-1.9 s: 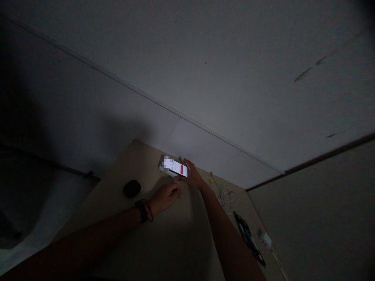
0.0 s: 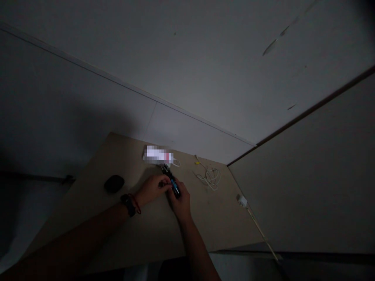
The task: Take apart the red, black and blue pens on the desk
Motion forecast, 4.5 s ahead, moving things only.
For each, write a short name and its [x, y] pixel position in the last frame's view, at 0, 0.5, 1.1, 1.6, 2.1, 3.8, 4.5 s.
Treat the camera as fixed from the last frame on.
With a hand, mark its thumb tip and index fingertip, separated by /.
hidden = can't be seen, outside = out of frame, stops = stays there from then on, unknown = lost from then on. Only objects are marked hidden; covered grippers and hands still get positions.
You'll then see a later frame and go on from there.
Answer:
bunch of red, black and blue pens: [172, 181] [167, 182] [166, 184] [167, 190] [169, 188] [167, 191] [166, 195]
left hand: [171, 187]/[171, 186] [164, 184]/[163, 184] [160, 180]/[161, 180] [162, 179]/[162, 179] [166, 185]/[165, 187] [165, 183]/[164, 185] [162, 182]/[164, 183]
right hand: [170, 190]/[172, 179] [169, 190]/[167, 181] [177, 188]/[174, 188] [184, 186]/[184, 186] [162, 197]/[170, 180] [174, 195]/[168, 184] [191, 205]/[188, 196]

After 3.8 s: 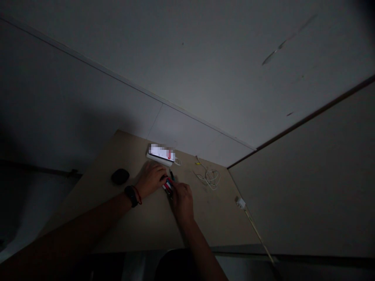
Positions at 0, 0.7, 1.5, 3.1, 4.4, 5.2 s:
left hand: [166, 179]/[166, 180] [164, 178]/[166, 179] [168, 177]/[169, 178] [165, 180]/[167, 178] [163, 172]/[163, 174] [173, 186]/[173, 188]
right hand: [174, 191]/[169, 180] [190, 200]/[187, 192] [163, 189]/[167, 178] [167, 190]/[168, 185] [176, 186]/[177, 178] [181, 187]/[177, 189]

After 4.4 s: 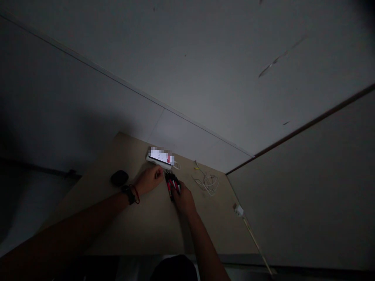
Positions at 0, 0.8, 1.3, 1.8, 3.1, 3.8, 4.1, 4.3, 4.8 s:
smartphone: [162, 157] [162, 157] [162, 157] [163, 155] [165, 143] [160, 141] [161, 142] [161, 148] [163, 152]
white power bank: [159, 164] [159, 164] [159, 164] [160, 161] [162, 150] stops
left hand: [162, 175]/[161, 177] [171, 189]/[171, 191] [168, 184]/[169, 184] [149, 162]/[158, 143] [154, 151]/[157, 140] [145, 149]/[152, 138] unknown
right hand: [174, 189]/[175, 181] [178, 191]/[175, 192] [188, 185]/[187, 179] [167, 171]/[170, 152] [171, 152]/[169, 138] [167, 152]/[169, 137] [167, 152]/[170, 139] [168, 153]/[168, 141] [176, 143]/[173, 141]

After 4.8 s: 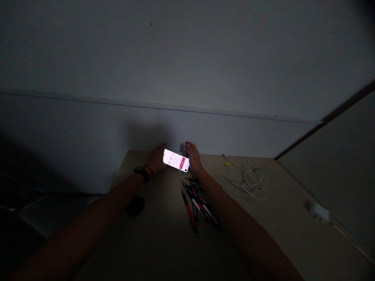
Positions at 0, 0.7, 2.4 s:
smartphone: [176, 161] [176, 149] [178, 151]
left hand: [167, 164]/[168, 146] [165, 154]/[169, 140] [162, 140]/[164, 144]

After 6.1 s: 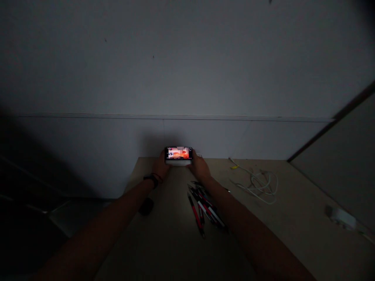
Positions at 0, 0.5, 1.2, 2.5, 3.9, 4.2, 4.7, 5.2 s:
white pen with black grip: [213, 213] [213, 213] [213, 213] [213, 213] [213, 213] [200, 195] [192, 191] [190, 191]
left hand: [172, 166]/[168, 150] [174, 163]/[168, 154] [171, 153]/[171, 153] [168, 153]/[165, 153] [198, 201]/[201, 198] [194, 190]/[196, 189] [196, 195]/[198, 192] [195, 195]/[191, 192]
right hand: [189, 167]/[192, 150] [189, 167]/[193, 152] [189, 167]/[193, 152] [191, 167]/[193, 153] [214, 203]/[209, 200] [198, 187]/[200, 188] [205, 185]/[203, 189] [205, 183]/[207, 201]

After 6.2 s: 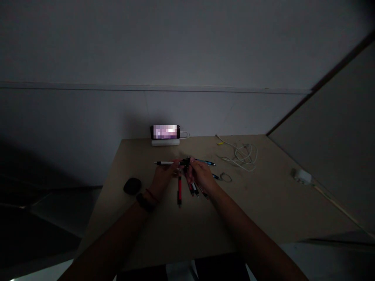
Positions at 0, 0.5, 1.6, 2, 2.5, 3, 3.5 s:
right hand: [192, 158]/[190, 173] [186, 163]/[185, 171] stops

